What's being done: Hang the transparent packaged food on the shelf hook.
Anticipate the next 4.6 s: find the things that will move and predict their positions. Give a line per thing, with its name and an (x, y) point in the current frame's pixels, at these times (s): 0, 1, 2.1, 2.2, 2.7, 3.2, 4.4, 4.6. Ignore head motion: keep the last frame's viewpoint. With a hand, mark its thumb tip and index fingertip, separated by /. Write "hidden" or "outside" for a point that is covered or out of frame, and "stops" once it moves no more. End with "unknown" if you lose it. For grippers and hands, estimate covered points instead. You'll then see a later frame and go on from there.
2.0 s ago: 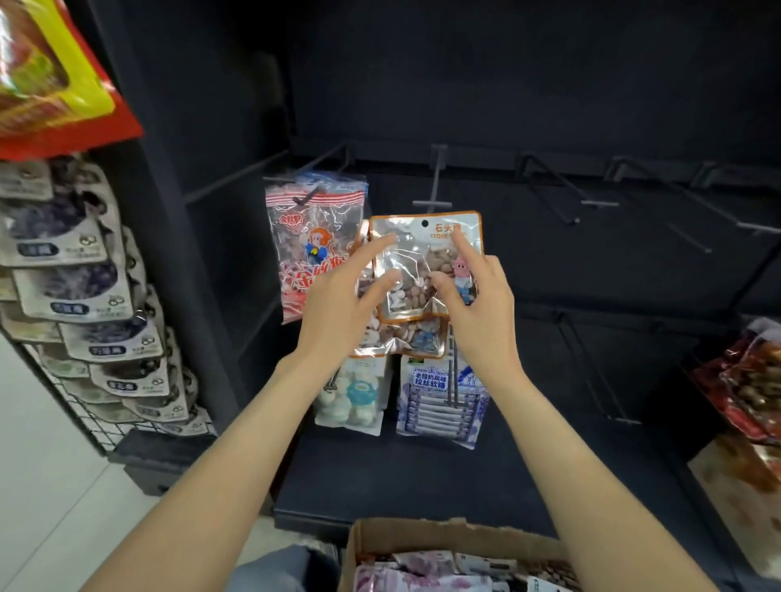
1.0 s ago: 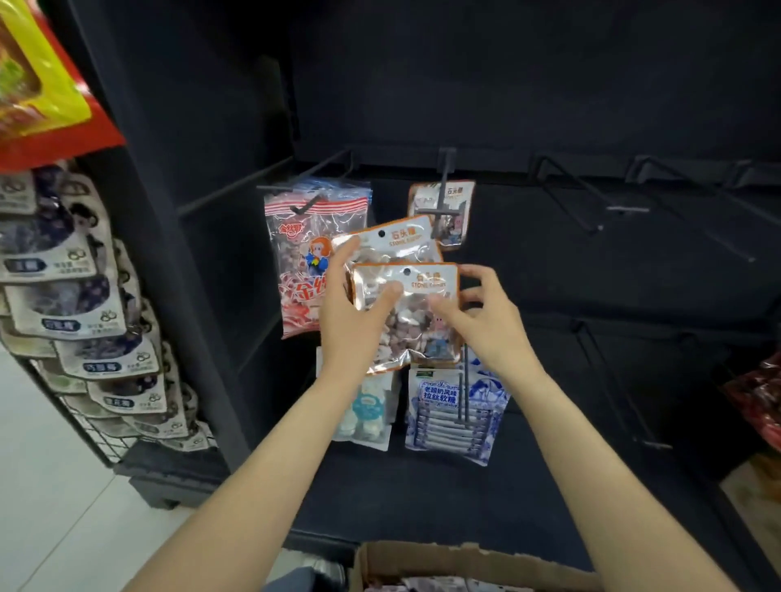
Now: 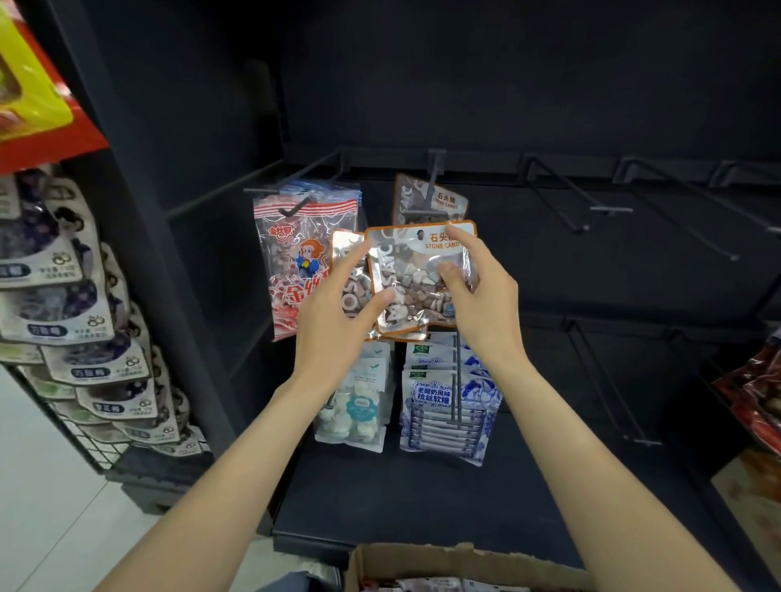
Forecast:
orange-edged stone candy packet: (421, 276) (429, 218) hidden hidden hidden hidden hidden hidden
orange-edged stone candy packet: (354, 278) (393, 300) (432, 222) stops
left hand: (395, 289)/(368, 236) (389, 316)/(374, 250) (420, 252)/(410, 203) (422, 273)/(409, 222) (378, 541)/(389, 514) outside outside/(347, 577) outside
right hand: (448, 261)/(446, 225) (459, 268)/(464, 247) (445, 254)/(457, 204) (449, 274)/(457, 231) outside outside outside outside

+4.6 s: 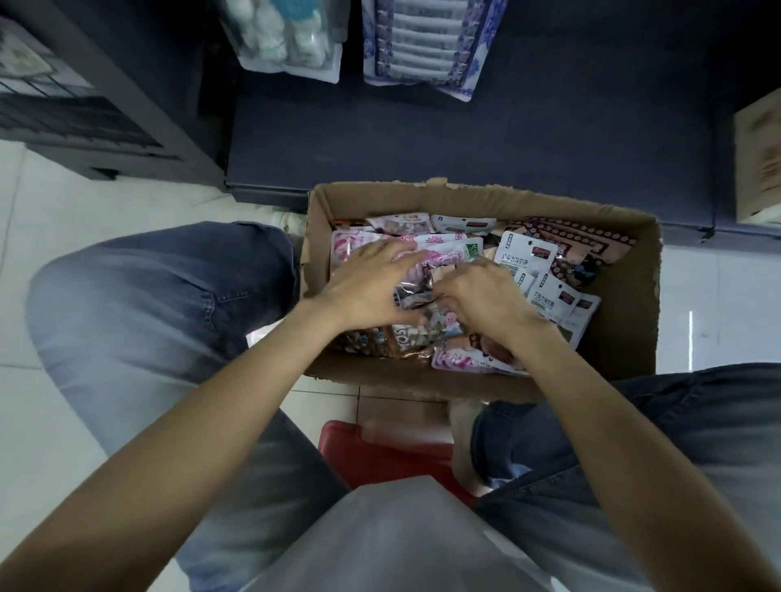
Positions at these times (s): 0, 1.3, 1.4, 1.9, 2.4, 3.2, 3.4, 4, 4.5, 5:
orange-edged stone candy packet: hidden (434, 159) (491, 91) hidden hidden hidden hidden hidden hidden hidden
orange-edged stone candy packet: hidden (375, 53) (352, 26) outside outside outside outside outside hidden hidden
left hand: (427, 317)/(425, 245) (326, 62)/(343, 39) outside unknown
right hand: (439, 297)/(432, 292) (454, 160)/(472, 83) (497, 105)/(534, 22) unknown

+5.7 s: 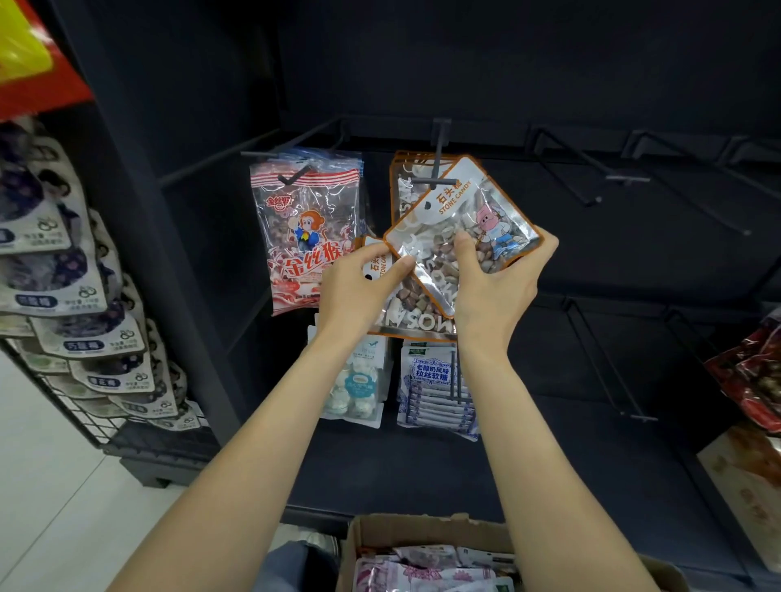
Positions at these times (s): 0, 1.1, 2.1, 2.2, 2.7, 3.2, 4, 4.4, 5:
orange-edged stone candy packet: (461, 234) (438, 207) (436, 180) (436, 180) (436, 180) (436, 180) (436, 180) (436, 180) hidden
orange-edged stone candy packet: (409, 305) (378, 304) (455, 251) (446, 250) (425, 254) (427, 252) (432, 253) (427, 252) (432, 198)
orange-edged stone candy packet: hidden hidden (389, 312) (390, 313) (376, 316) (381, 321) (374, 318) (378, 319) (373, 276)
left hand: (413, 254)/(404, 248) (390, 287)/(390, 270) (372, 255)/(376, 245) (389, 257)/(369, 244) (376, 261)/(359, 249) (383, 263)/(380, 218) (376, 262)/(368, 213) (378, 255)/(376, 204) (342, 257)/(343, 245)
right hand: (463, 233)/(511, 230) (451, 218)/(479, 202) (443, 254)/(470, 257) (436, 249)/(464, 251) (428, 252)/(459, 257) (433, 248)/(463, 254) (454, 236)/(482, 219) (450, 228)/(476, 215) (451, 252)/(471, 244)

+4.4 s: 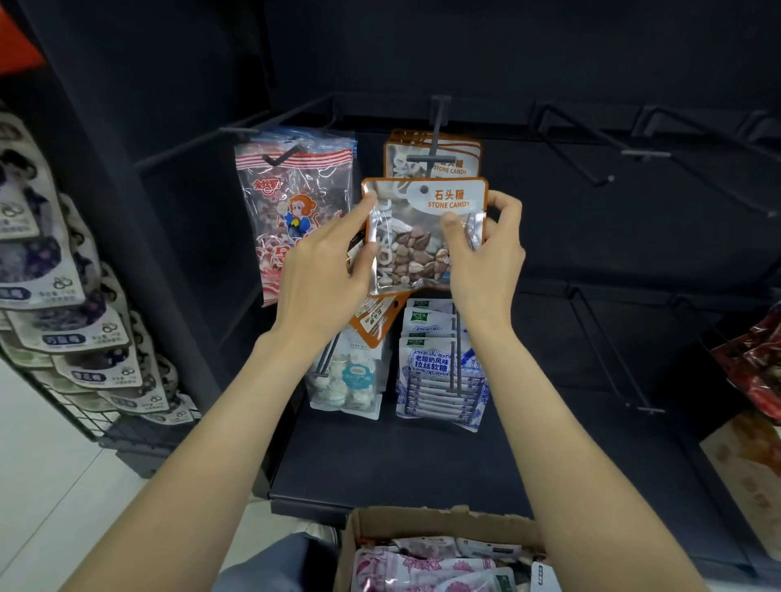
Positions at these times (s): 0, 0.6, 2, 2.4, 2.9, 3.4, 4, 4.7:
orange-edged stone candy packet: (423, 236) (428, 171) (428, 171) (428, 171) hidden hidden hidden hidden
orange-edged stone candy packet: (372, 310) (366, 265) (417, 243) (422, 224) (431, 179) (433, 185) stops
left hand: (372, 242)/(370, 186) (333, 244)/(334, 231) (405, 253)/(389, 193) (410, 237)/(394, 173) (417, 200)/(408, 160) (403, 398)/(413, 380) outside/(343, 563) outside/(342, 559)
right hand: (449, 212)/(478, 198) (451, 237)/(472, 230) (442, 201)/(444, 197) (451, 197)/(476, 177) (436, 211)/(443, 167) (488, 427)/(477, 405) outside outside

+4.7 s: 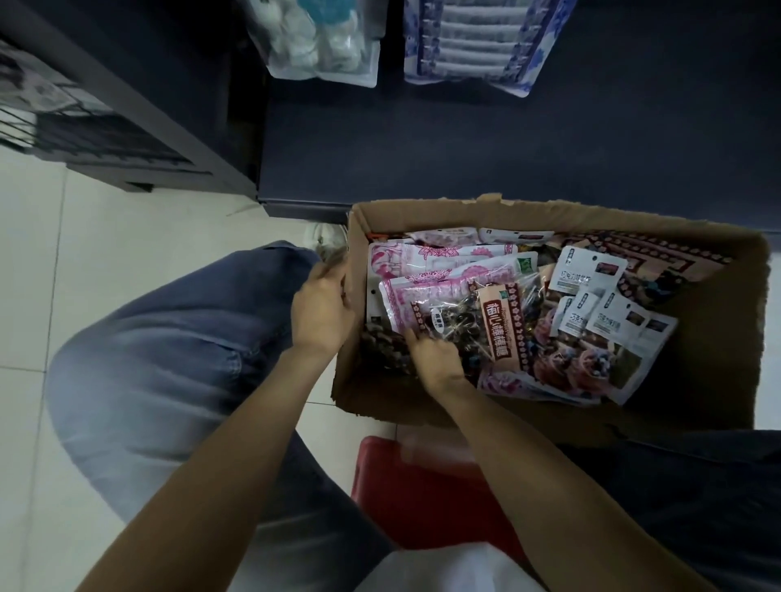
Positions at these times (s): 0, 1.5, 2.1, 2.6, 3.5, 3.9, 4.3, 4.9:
orange-edged stone candy packet: hidden (423, 313) (734, 404) hidden hidden hidden hidden hidden
left hand: (339, 289)/(348, 256) (379, 266)/(346, 239) (498, 221)/(481, 180) unknown
right hand: (430, 351)/(406, 314) (459, 319)/(468, 306) (666, 247)/(635, 217) unknown

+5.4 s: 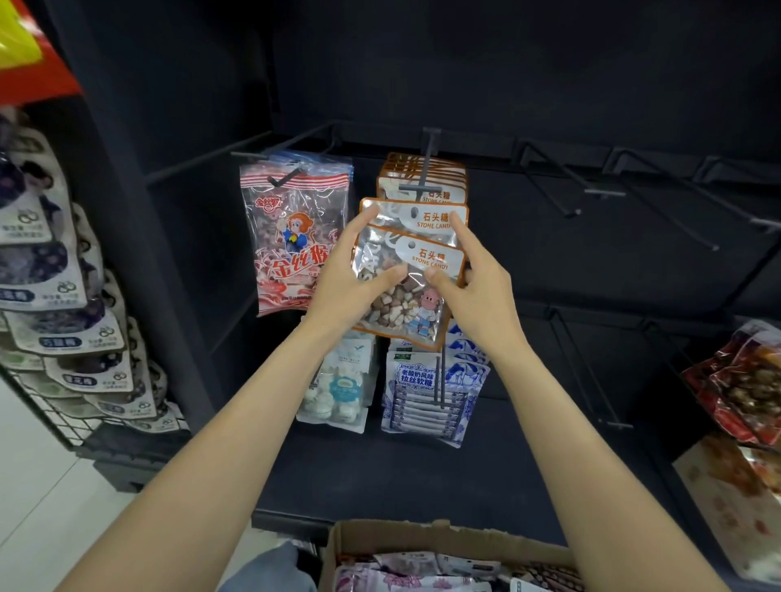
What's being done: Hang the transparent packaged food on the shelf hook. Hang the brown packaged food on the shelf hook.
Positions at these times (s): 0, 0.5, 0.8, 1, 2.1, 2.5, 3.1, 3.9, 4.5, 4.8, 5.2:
orange-edged stone candy packet: (415, 223) (428, 214) (428, 214) (428, 214) hidden hidden hidden hidden hidden hidden hidden
orange-edged stone candy packet: (405, 287) (415, 292) (401, 319) (407, 266) (421, 217) (422, 236) hidden hidden hidden hidden hidden
brown plum lollipop bag: outside outside outside outside outside outside outside outside outside (628, 516) (663, 486)
left hand: (406, 267)/(378, 207) (413, 271)/(385, 214) (396, 303)/(367, 248) (399, 257)/(370, 199) (411, 249)/(393, 196) (398, 383)/(395, 367) outside/(331, 558) outside (523, 542)/(530, 537) (586, 467)/(584, 467) (629, 448)/(628, 450)
right hand: (429, 267)/(453, 211) (429, 276)/(439, 257) (426, 311)/(428, 278) (437, 260)/(443, 214) (436, 246)/(445, 205) (456, 411)/(446, 390) outside outside (618, 570)/(619, 581) (644, 478)/(645, 481) (685, 455)/(683, 456)

